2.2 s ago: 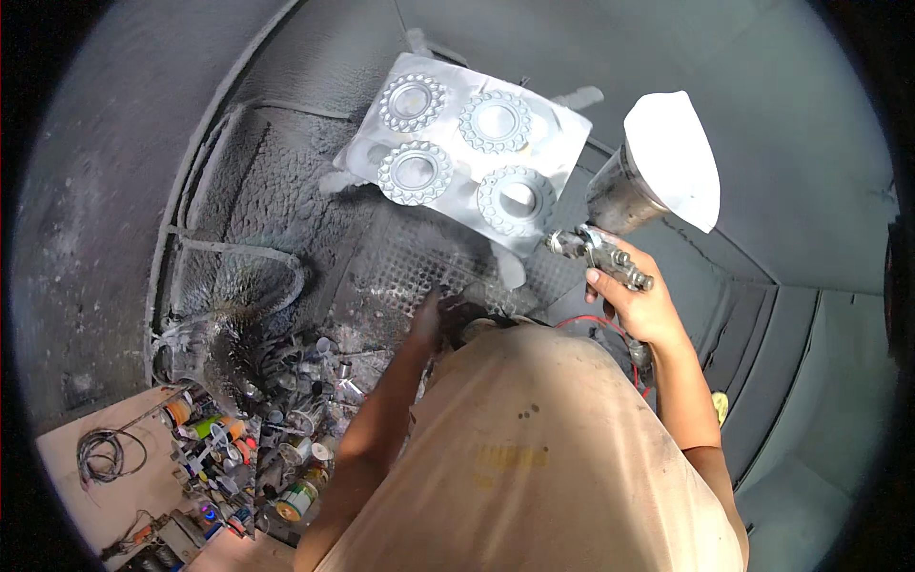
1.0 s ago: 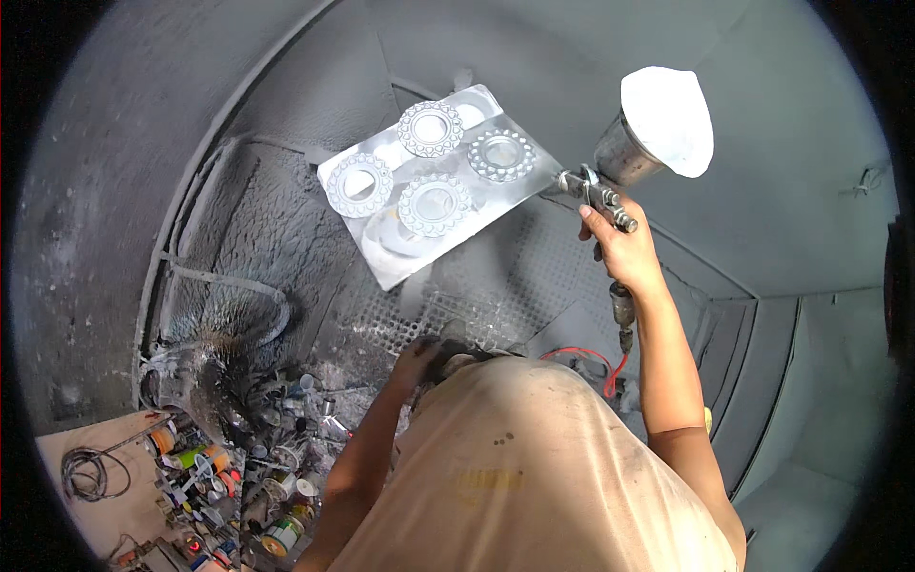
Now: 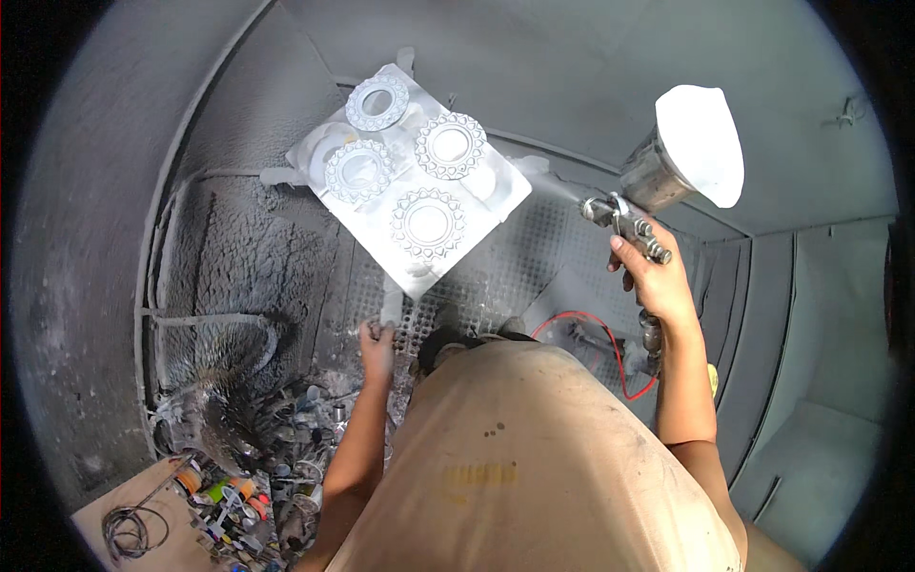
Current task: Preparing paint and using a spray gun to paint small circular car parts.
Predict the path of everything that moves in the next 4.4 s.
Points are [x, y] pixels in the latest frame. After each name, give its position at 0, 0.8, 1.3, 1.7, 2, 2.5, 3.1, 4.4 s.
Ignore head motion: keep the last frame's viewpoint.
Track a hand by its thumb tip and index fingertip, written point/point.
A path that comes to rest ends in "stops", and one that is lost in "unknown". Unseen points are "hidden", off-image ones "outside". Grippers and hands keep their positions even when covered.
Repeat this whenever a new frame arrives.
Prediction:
metal spray gun with paint cup: [625, 212] [579, 212] [555, 216] [557, 222] [564, 270] [591, 267] [622, 241] [566, 225]
left hand: [390, 324]/[382, 318] [356, 316]/[350, 310] [373, 324]/[364, 315] [437, 329]/[429, 315] [349, 326]/[360, 328] [377, 335]/[403, 328] [341, 340]/[365, 339] [352, 351]/[375, 345]
right hand: [612, 239]/[610, 222] [570, 243]/[563, 207] [549, 251]/[542, 217] [550, 268]/[547, 235] [563, 308]/[554, 264] [583, 307]/[580, 285] [609, 272]/[612, 264] [555, 259]/[550, 234]

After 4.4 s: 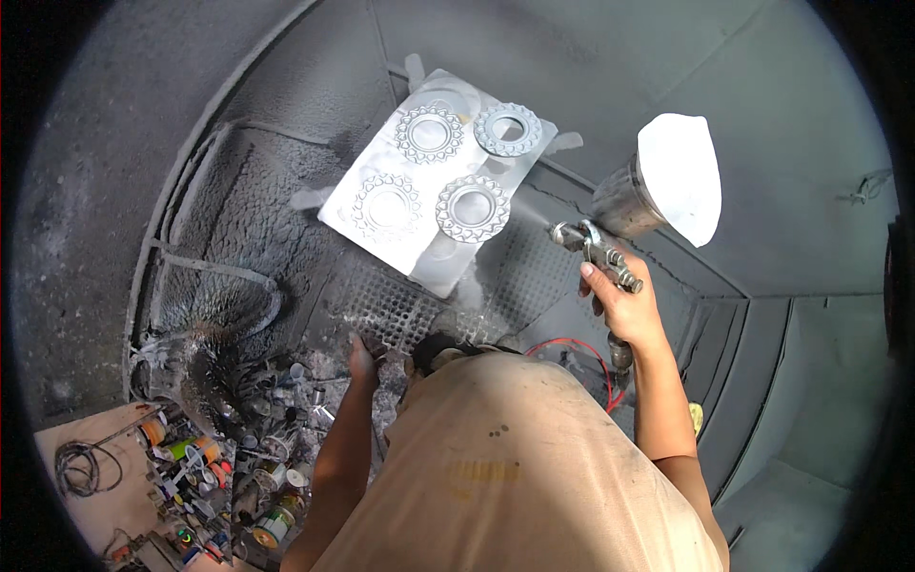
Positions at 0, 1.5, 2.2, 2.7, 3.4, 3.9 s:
metal spray gun with paint cup: [598, 240] [572, 228] [573, 320] [612, 333] [654, 323] [676, 247]
left hand: [352, 333]/[375, 332] [383, 297]/[399, 298] [432, 338]/[431, 335] [365, 314]/[362, 307] [433, 327]/[436, 321] [393, 315]/[384, 306]
right hand: [583, 269]/[581, 246] [560, 268]/[558, 248] [571, 353]/[562, 312] [606, 364]/[602, 323] [642, 353]/[642, 327] [659, 266]/[657, 257]

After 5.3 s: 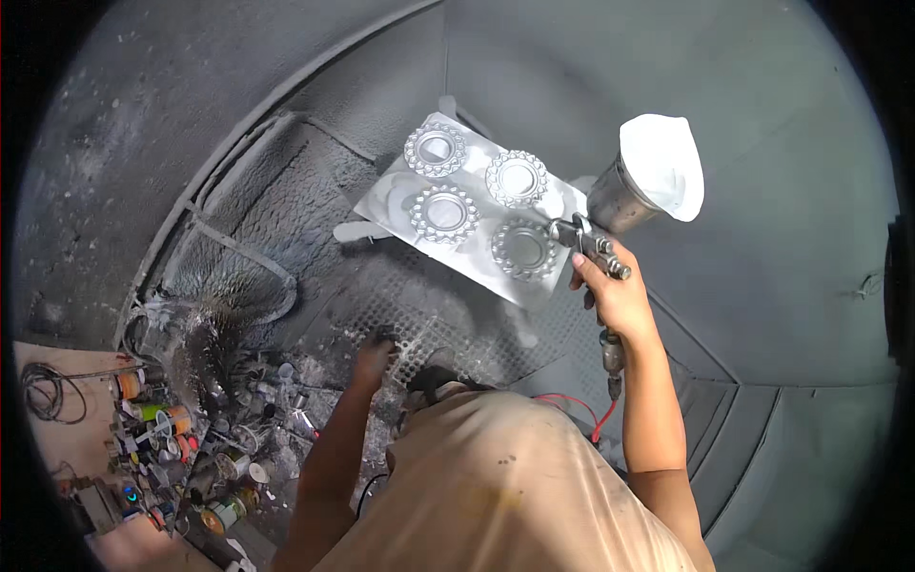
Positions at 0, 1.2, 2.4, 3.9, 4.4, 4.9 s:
metal spray gun with paint cup: [592, 232] [562, 287] [556, 339] [630, 341] [605, 327] [567, 257]
left hand: [392, 347]/[392, 334] [477, 349]/[485, 350] [526, 353]/[527, 360] [387, 332]/[394, 330] [401, 336]/[409, 336] [395, 335]/[400, 336]
right hand: [577, 258]/[573, 247] [549, 323]/[548, 318] [546, 378]/[546, 339] [615, 370]/[620, 341] [590, 356]/[590, 323] [554, 287]/[554, 274]

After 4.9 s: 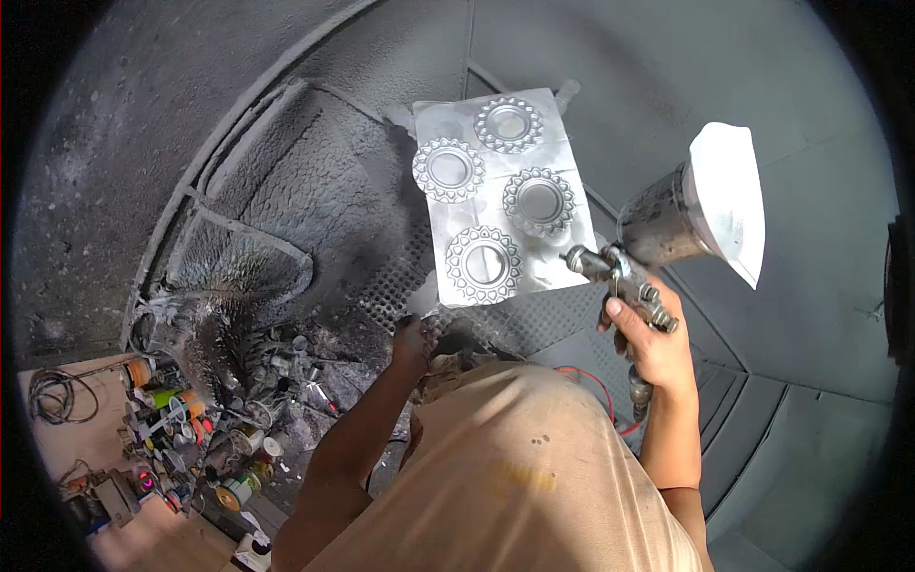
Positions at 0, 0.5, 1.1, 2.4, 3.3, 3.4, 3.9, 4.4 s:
metal spray gun with paint cup: [623, 266] [650, 259] [694, 343] [700, 376] [711, 348] [698, 353] [681, 380] [676, 392]
turntable with sheet of circular parts: [499, 193] [501, 193] [500, 195] [516, 195] [531, 198] [516, 194] stops
left hand: [418, 316]/[424, 317] [402, 307]/[408, 308] [464, 346]/[461, 338] [394, 301]/[420, 316] [469, 326]/[482, 341] [435, 319]/[448, 333] [384, 279]/[399, 298] [360, 251]/[379, 271]
right hand: [609, 299]/[607, 281] [634, 282]/[638, 288] [674, 367]/[678, 348] [683, 396]/[686, 384] [695, 365]/[696, 354] [679, 375]/[684, 358] [666, 397]/[674, 372] [661, 415]/[668, 386]

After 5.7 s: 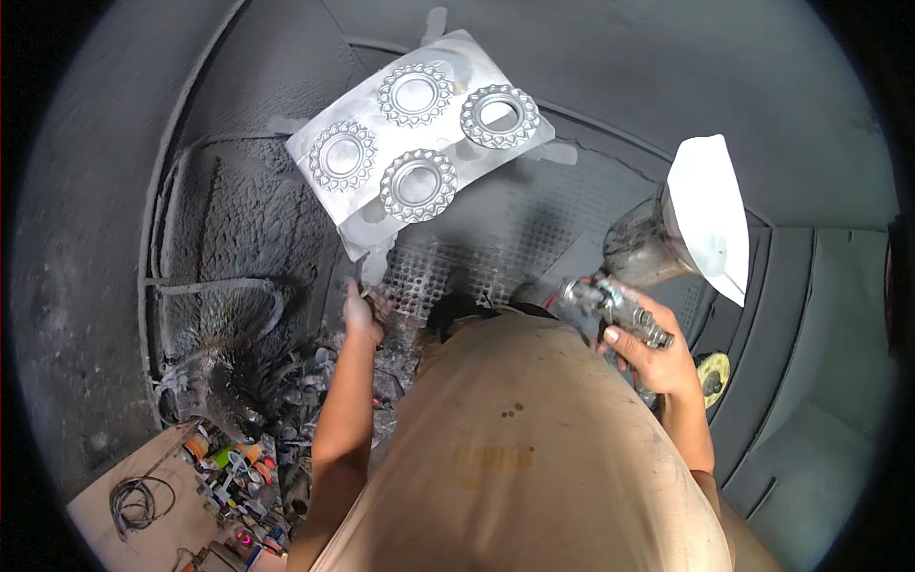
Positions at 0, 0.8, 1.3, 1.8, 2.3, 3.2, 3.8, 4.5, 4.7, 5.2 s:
metal spray gun with paint cup: [610, 293] [540, 231] [549, 171] [565, 178] [624, 183] [649, 212] [661, 226] [662, 300] [675, 289] [625, 280]
left hand: [351, 278]/[376, 283] [390, 284]/[414, 283] [327, 293]/[350, 289] [431, 303]/[438, 302] [442, 306]/[447, 302] [454, 301]/[456, 302] [409, 283]/[431, 287] [362, 286]/[385, 286] [413, 290]/[434, 294] [332, 292]/[354, 288]
right hand: [609, 326]/[605, 283] [533, 270]/[525, 229] [535, 203]/[532, 168] [551, 212]/[547, 179] [607, 212]/[609, 189] [636, 243]/[633, 204] [645, 255]/[647, 219] [654, 332]/[654, 291] [663, 321]/[667, 282] [616, 314]/[610, 275]

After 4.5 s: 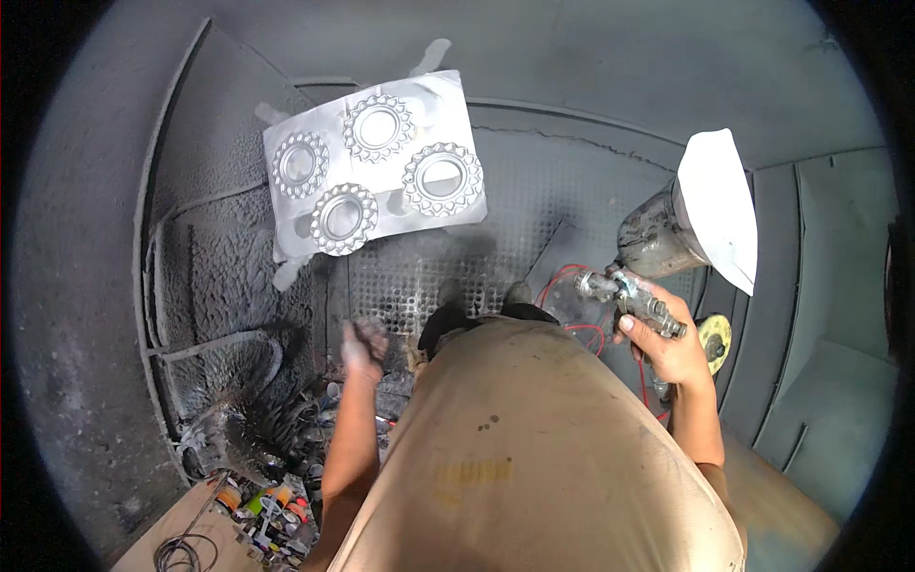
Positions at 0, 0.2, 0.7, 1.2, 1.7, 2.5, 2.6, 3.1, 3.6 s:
metal spray gun with paint cup: [626, 285] [640, 270] [578, 274] [480, 246] [474, 245] [496, 208] [503, 201] [511, 183] [521, 220]
turntable with sheet of circular parts: [373, 163] [373, 172] [373, 175] [353, 173] [351, 167] [361, 166] stops
left hand: [345, 321]/[367, 316] [391, 317]/[415, 316] [317, 332]/[338, 324] [405, 327]/[416, 321] [327, 326]/[348, 320] [379, 303]/[416, 298] [351, 310]/[381, 305] [340, 330]/[357, 328] [410, 336]/[412, 329]
right hand: [621, 322]/[618, 277] [632, 307]/[631, 264] [574, 312]/[562, 270] [480, 288]/[466, 243] [476, 288]/[465, 251] [495, 252]/[493, 233] [500, 249]/[504, 233] [506, 224]/[501, 203] [518, 263]/[510, 215]

